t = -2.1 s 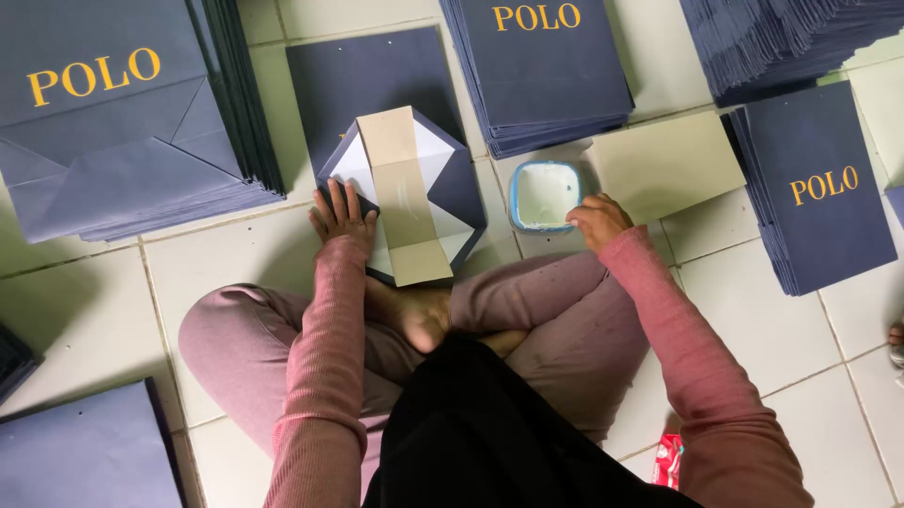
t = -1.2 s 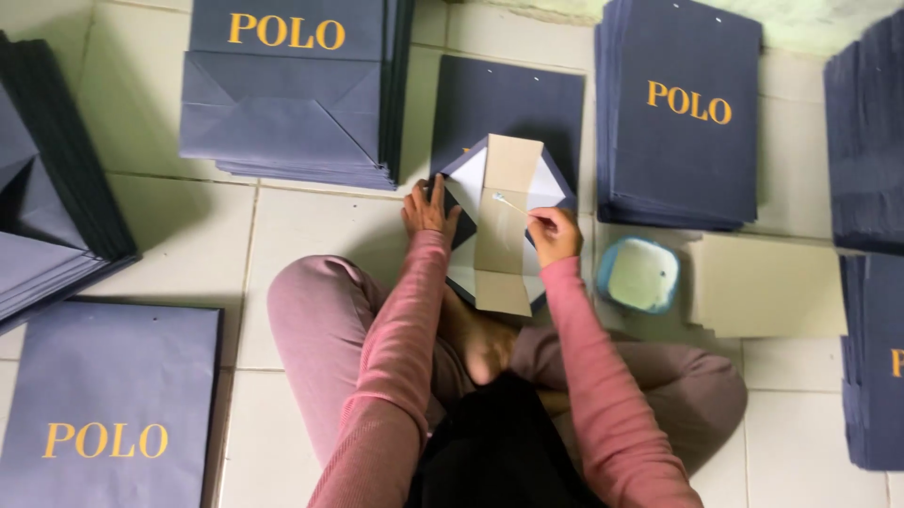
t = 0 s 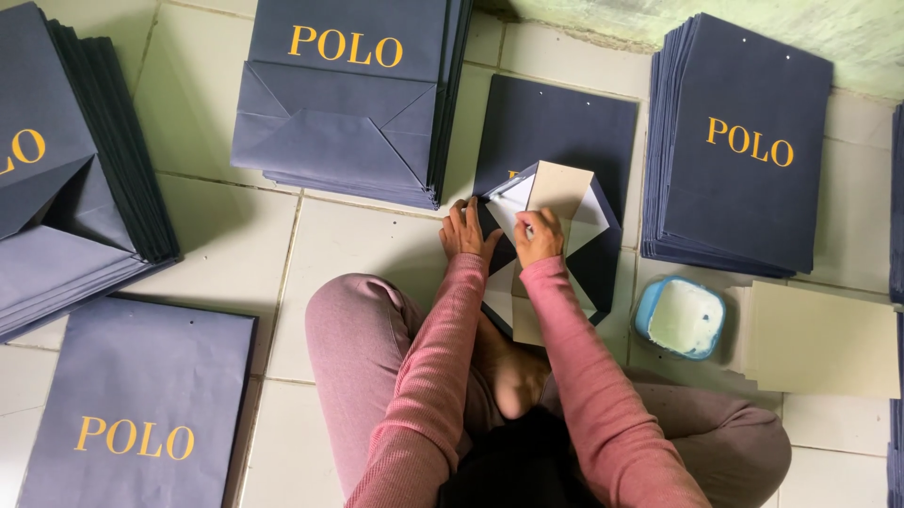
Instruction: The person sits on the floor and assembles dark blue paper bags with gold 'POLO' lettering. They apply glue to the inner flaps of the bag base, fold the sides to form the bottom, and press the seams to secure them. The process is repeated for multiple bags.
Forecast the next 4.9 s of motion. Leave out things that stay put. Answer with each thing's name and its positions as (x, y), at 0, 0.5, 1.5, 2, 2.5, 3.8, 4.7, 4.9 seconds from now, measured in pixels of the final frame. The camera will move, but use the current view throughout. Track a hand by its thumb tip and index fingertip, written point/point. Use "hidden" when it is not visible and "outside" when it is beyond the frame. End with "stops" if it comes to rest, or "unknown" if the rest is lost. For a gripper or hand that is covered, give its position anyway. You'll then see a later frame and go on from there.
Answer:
thin glue applicator stick: (517, 206) (516, 205) (515, 202) (525, 201) (528, 199) (622, 246) (619, 235) (601, 199)
right hand: (519, 220)/(518, 216) (518, 218)/(517, 215) (519, 214)/(518, 212) (527, 215)/(526, 211) (531, 212)/(529, 208) (627, 257)/(625, 254) (630, 242)/(624, 240) (611, 207)/(605, 204)

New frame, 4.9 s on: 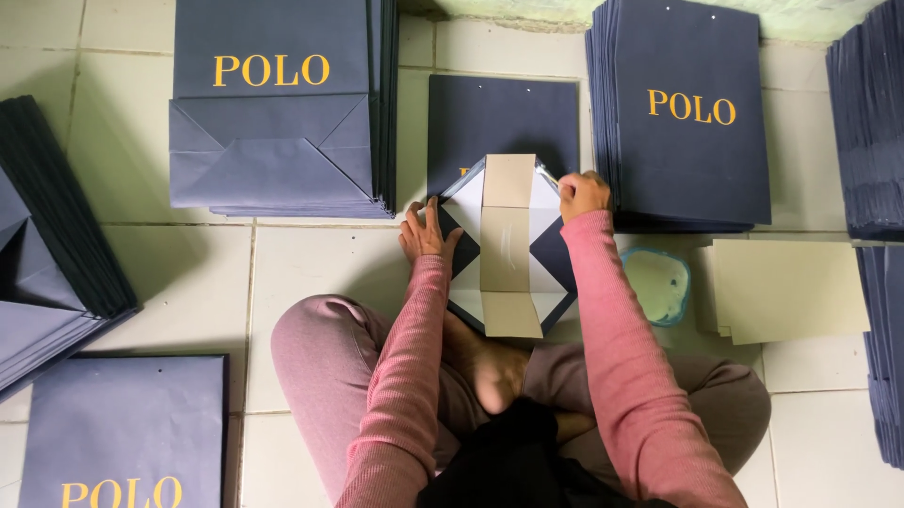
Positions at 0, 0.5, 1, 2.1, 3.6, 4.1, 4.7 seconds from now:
thin glue applicator stick: (555, 182) (583, 219) (563, 185) (538, 183) (666, 295) (653, 310) (523, 182)
right hand: (566, 188)/(560, 186) (593, 225)/(587, 225) (575, 191)/(569, 191) (538, 195)/(537, 191) (677, 304)/(676, 298) (664, 317)/(659, 313) (524, 194)/(523, 186)

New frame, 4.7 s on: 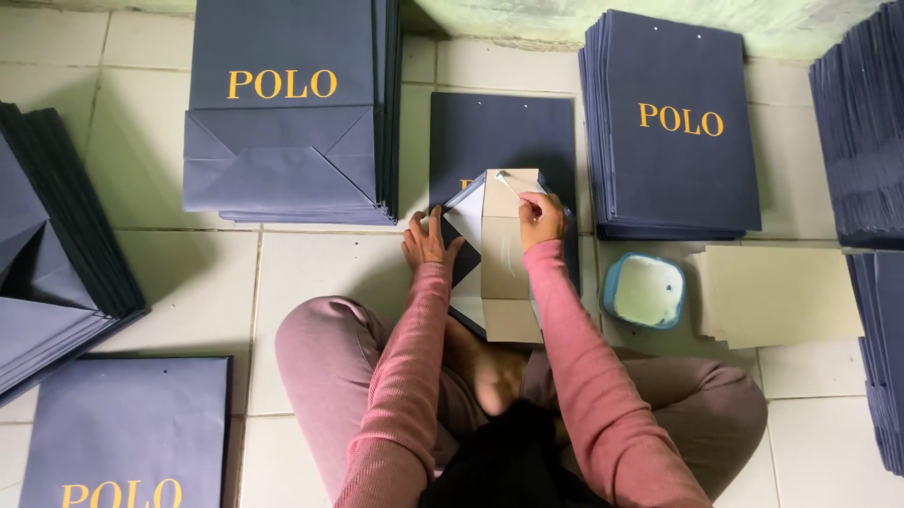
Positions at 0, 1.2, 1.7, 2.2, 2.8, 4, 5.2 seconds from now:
thin glue applicator stick: (520, 193) (513, 191) (541, 195) (530, 190) (522, 185) (672, 313) (672, 313)
left hand: (462, 241)/(437, 207) (462, 240)/(440, 209) (462, 241)/(440, 208) (461, 240)/(437, 209) (462, 238)/(438, 206) (451, 244)/(454, 214) (469, 257)/(471, 251)
right hand: (521, 204)/(520, 197) (515, 198)/(512, 194) (542, 205)/(540, 202) (533, 199)/(530, 195) (523, 200)/(520, 190) (573, 244)/(558, 199) (530, 239)/(522, 207)

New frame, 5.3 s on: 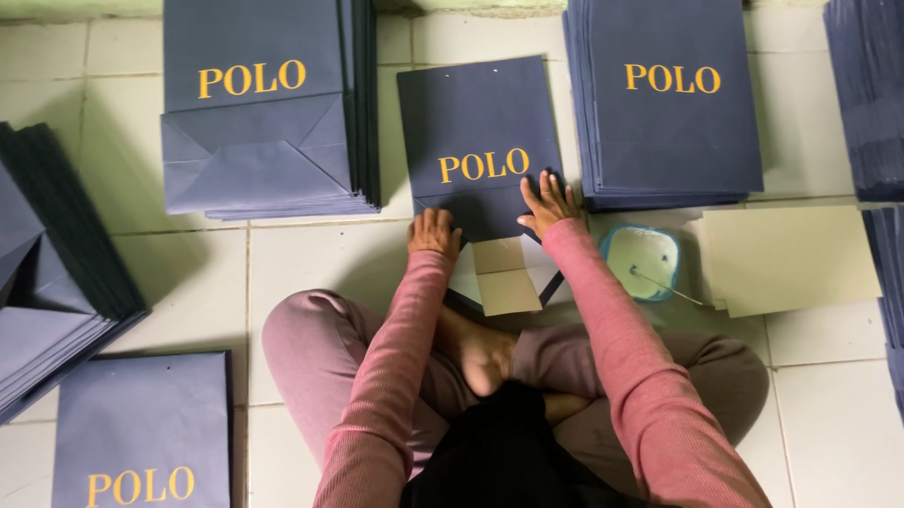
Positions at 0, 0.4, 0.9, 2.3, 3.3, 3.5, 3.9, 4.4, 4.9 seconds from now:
dark blue POLO paper bag with cardboard base insert: (486, 181) (487, 176) (488, 179) (488, 175) (478, 176) (483, 170) (488, 165) (500, 154) (501, 161)
thin glue applicator stick: (668, 288) (668, 288) (668, 288) (668, 288) (655, 290) (662, 284) (669, 281) (655, 296) (589, 268)
left hand: (461, 233)/(449, 221) (465, 229)/(440, 195) (465, 237)/(449, 201) (466, 241)/(448, 209) (446, 226)/(426, 197) (462, 275)/(444, 245) (467, 266)/(454, 235) (535, 280)/(524, 281) (525, 289)/(516, 279)
right hand: (520, 216)/(523, 180) (519, 219)/(529, 184) (526, 229)/(528, 195) (530, 230)/(525, 199) (664, 305)/(672, 299) (675, 297)/(674, 294) (681, 292)/(682, 287) (669, 310)/(665, 303) (603, 278)/(599, 270)

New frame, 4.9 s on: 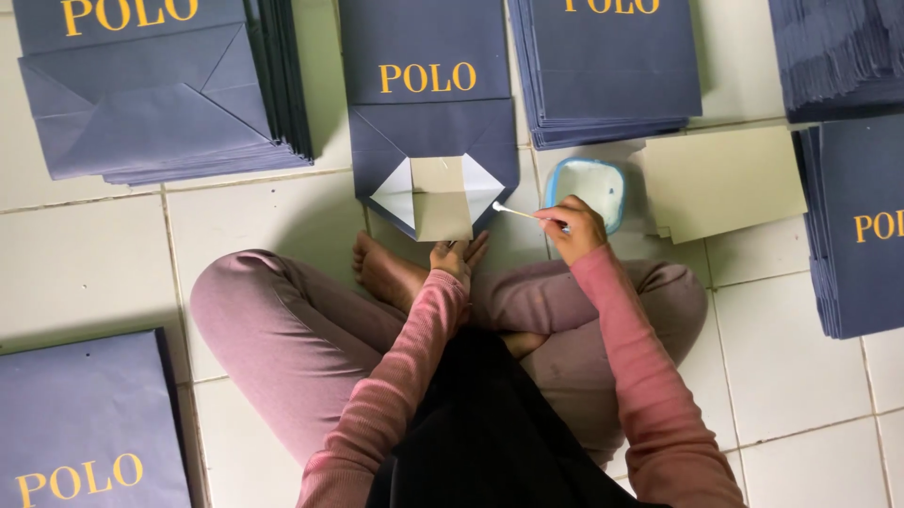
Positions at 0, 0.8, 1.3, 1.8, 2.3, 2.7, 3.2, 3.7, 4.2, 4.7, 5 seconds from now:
thin glue applicator stick: (527, 214) (508, 222) (504, 233) (513, 221) (527, 200) (507, 223) (495, 238) (508, 222) (524, 205) (487, 231) (457, 229)
left hand: (466, 241)/(458, 231) (462, 244)/(454, 237) (463, 244)/(454, 237) (463, 244)/(454, 238) (462, 244)/(452, 237) (462, 245)/(454, 239) (460, 244)/(457, 240) (459, 246)/(457, 239) (460, 245)/(456, 237) (422, 233)/(431, 233) (427, 236)/(437, 235)
right hand: (542, 224)/(537, 216) (527, 224)/(521, 223) (521, 236)/(514, 234) (528, 224)/(521, 224) (537, 205)/(530, 204) (523, 227)/(517, 226) (513, 238)/(506, 238) (527, 224)/(519, 224) (539, 210)/(533, 208) (504, 234)/(497, 231) (476, 232)/(469, 231)

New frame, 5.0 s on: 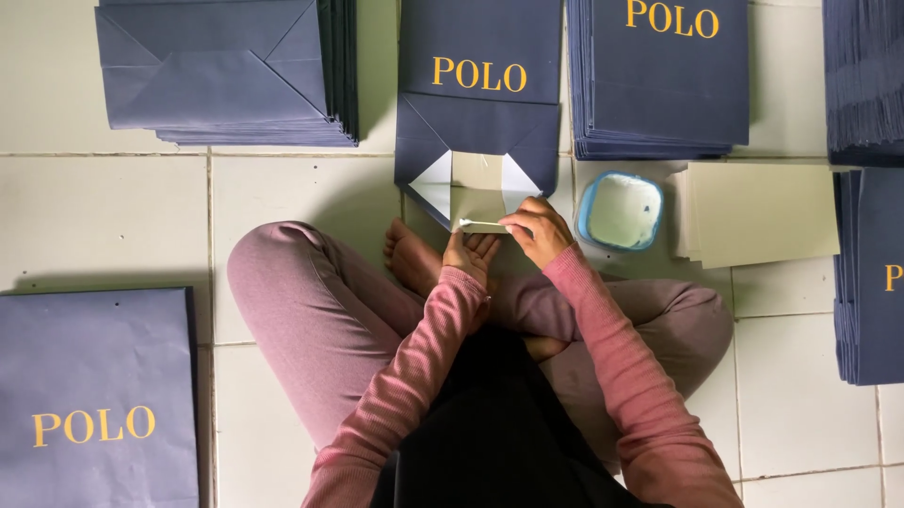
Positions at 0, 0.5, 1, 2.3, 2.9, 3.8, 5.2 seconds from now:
dark blue POLO paper bag with cardboard base insert: (479, 99) (483, 100) (482, 99) (486, 99) (486, 100) (486, 95) (498, 97)
thin glue applicator stick: (490, 223) (512, 227) (527, 227) (506, 228) (495, 222) (641, 232) (488, 215)
left hand: (454, 227)/(463, 228) (459, 227)/(469, 228) (459, 227)/(469, 226) (457, 226)/(471, 226) (458, 226)/(471, 228) (468, 230)/(469, 224) (485, 235)/(478, 225)
right hand: (509, 227)/(503, 225) (529, 230)/(522, 228) (546, 226)/(537, 229) (526, 223)/(516, 227) (512, 216)/(503, 222) (655, 241)/(651, 238) (503, 217)/(499, 214)

